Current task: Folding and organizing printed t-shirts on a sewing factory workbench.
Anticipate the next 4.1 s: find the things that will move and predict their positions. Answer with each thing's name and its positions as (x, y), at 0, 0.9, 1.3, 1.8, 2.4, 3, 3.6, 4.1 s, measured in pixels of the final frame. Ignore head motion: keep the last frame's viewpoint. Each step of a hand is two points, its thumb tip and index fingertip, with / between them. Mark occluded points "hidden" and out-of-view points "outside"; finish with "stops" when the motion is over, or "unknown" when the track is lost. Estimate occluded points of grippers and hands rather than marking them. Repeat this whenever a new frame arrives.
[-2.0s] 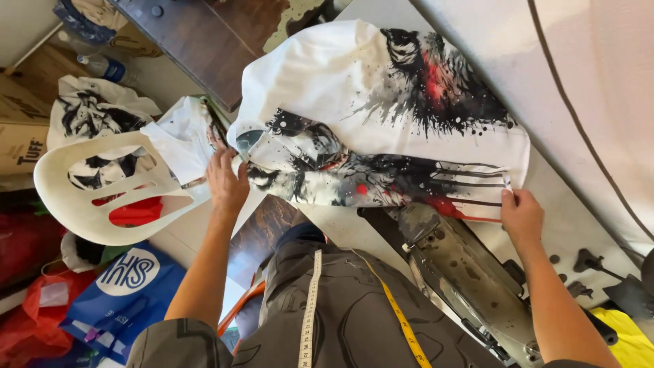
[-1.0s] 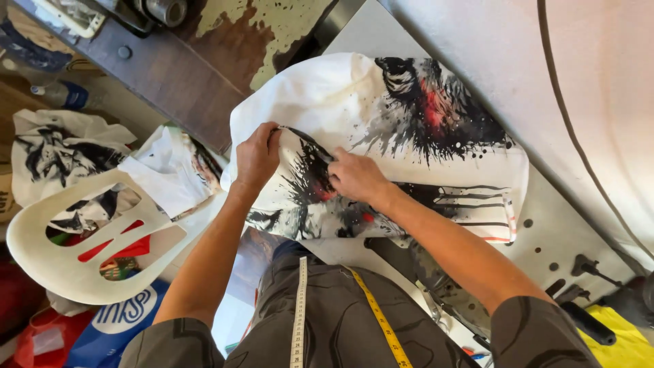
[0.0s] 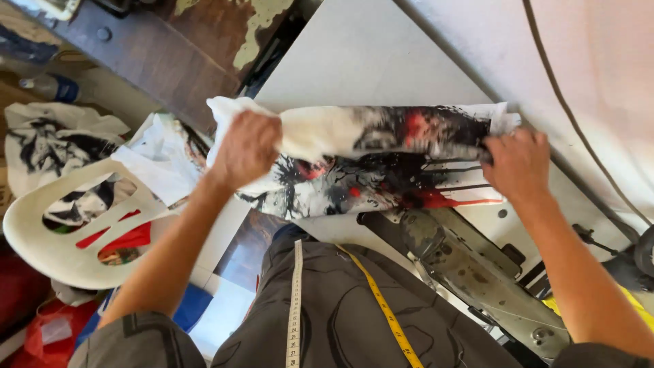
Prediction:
white t-shirt with black and red splatter print: (368, 158) (353, 183) (356, 171) (354, 181) (357, 174) (350, 168) (354, 167) (358, 173)
metal scissors: hidden hidden hidden hidden hidden hidden (436, 293) (358, 250)
left hand: (260, 135)/(276, 138) (228, 165)/(228, 166) (253, 161)/(248, 159) (240, 182)/(233, 173) (249, 187)/(237, 175) (276, 162)/(271, 156) (265, 174)/(268, 176) (264, 180)/(269, 180)
right hand: (484, 159)/(487, 145) (294, 165)/(300, 167) (313, 139)/(319, 137) (302, 143)/(302, 144) (309, 157)/(313, 145) (284, 173)/(289, 163) (401, 283)/(405, 270) (353, 257)/(356, 246)

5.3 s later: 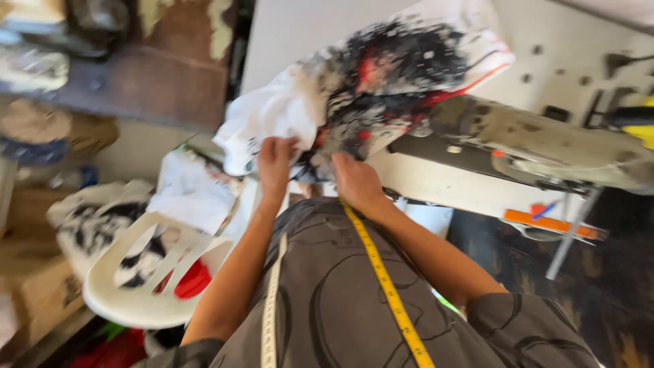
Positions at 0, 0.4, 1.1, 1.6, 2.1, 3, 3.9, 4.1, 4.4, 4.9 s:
white t-shirt with black and red splatter print: (363, 92) (368, 86) (363, 73) (364, 77) (371, 79) (383, 71) (376, 80) (378, 78) (374, 77) (379, 72)
metal scissors: (335, 162) (484, 192) (488, 181) stops
left hand: (282, 137)/(284, 138) (302, 103)/(284, 105) (257, 60)/(256, 74) (271, 133)/(260, 141) (280, 103)/(281, 107) (297, 104)/(296, 113) (302, 117)/(288, 108) (321, 109)/(312, 99) (321, 111)/(307, 103) (332, 101)/(313, 82)
right hand: (337, 165)/(337, 159) (465, 176)/(458, 160) (469, 42)/(477, 52) (490, 25)/(492, 40) (532, 33)/(531, 34) (521, 45)/(524, 50) (537, 27)/(555, 18) (519, 1)/outside outside (512, 27)/(549, 15)

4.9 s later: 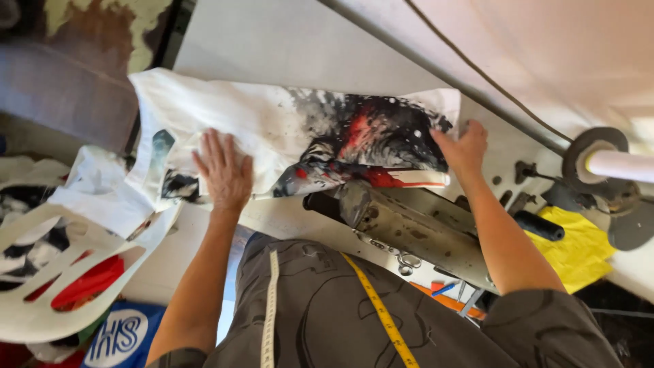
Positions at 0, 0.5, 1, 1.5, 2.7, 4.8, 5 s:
white t-shirt with black and red splatter print: (301, 138) (284, 133) (266, 121) (264, 117) (203, 121) (109, 191) (109, 191)
white t-shirt with black wolf print: (26, 194) (26, 194) (26, 194) (26, 194) (26, 194) outside outside
left hand: (250, 155)/(230, 134) (243, 165)/(224, 149) (258, 182)/(249, 169) (268, 165)/(269, 162) (179, 179)/(153, 165) outside outside
right hand: (433, 128)/(468, 125) (365, 132)/(377, 123) (355, 135)/(371, 131) (338, 133)/(355, 127) (207, 157)/(231, 134) (79, 183)/(94, 153) (103, 180)/(105, 153)

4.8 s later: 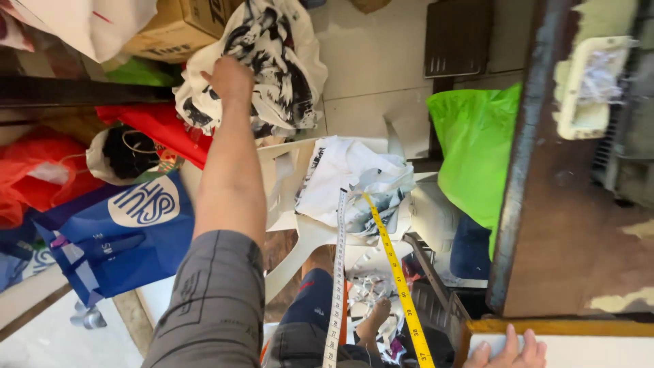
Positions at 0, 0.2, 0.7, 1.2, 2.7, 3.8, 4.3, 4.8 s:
white t-shirt with black wolf print: (255, 66) (260, 75) hidden outside outside outside outside outside
left hand: (238, 71)/(238, 71) (220, 70)/(235, 71) unknown
right hand: (487, 345)/(514, 329) (491, 352)/(516, 336) outside outside outside outside outside outside

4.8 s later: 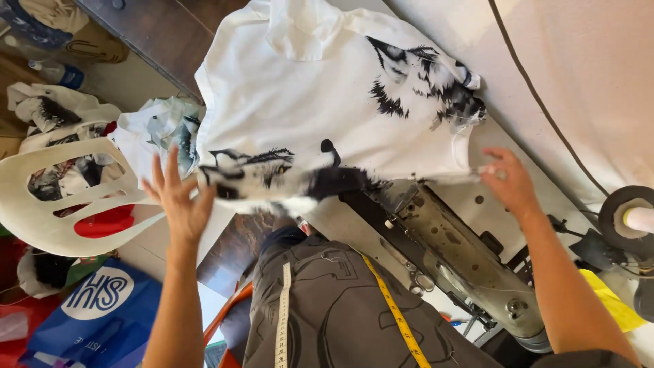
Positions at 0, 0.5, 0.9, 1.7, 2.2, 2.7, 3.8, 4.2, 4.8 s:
white t-shirt with black wolf print: (332, 112) (333, 88) (337, 100) (334, 106) (350, 107) (340, 104) (334, 108) (327, 128) (331, 131)
left hand: (214, 182)/(210, 184) (217, 117)/(217, 126) (214, 130)/(209, 123) (284, 149)/(269, 125) (221, 131)/(205, 120) (234, 91)/(234, 93) (214, 82)/(218, 53) (256, 172)/(261, 153) (270, 106)/(263, 106)
right hand: (480, 174)/(476, 167) (460, 138)/(461, 138) (450, 173)/(454, 175) (458, 169)/(462, 166) (458, 158)/(471, 170) (471, 138)/(475, 153) (466, 108)/(474, 109) (434, 143)/(436, 128) (296, 116)/(295, 104)

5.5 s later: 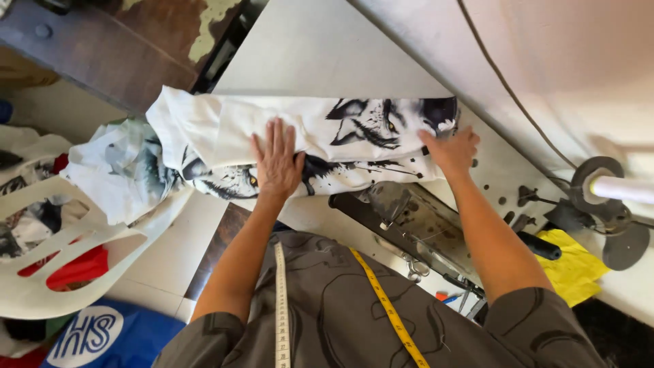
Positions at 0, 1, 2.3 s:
white t-shirt with black wolf print: (312, 141) (277, 133) (207, 166)
left hand: (305, 157)/(292, 130) (357, 146)/(348, 139) (220, 185)/(194, 174)
right hand: (415, 137)/(462, 134) (425, 149)/(423, 141) (232, 172)/(238, 155)

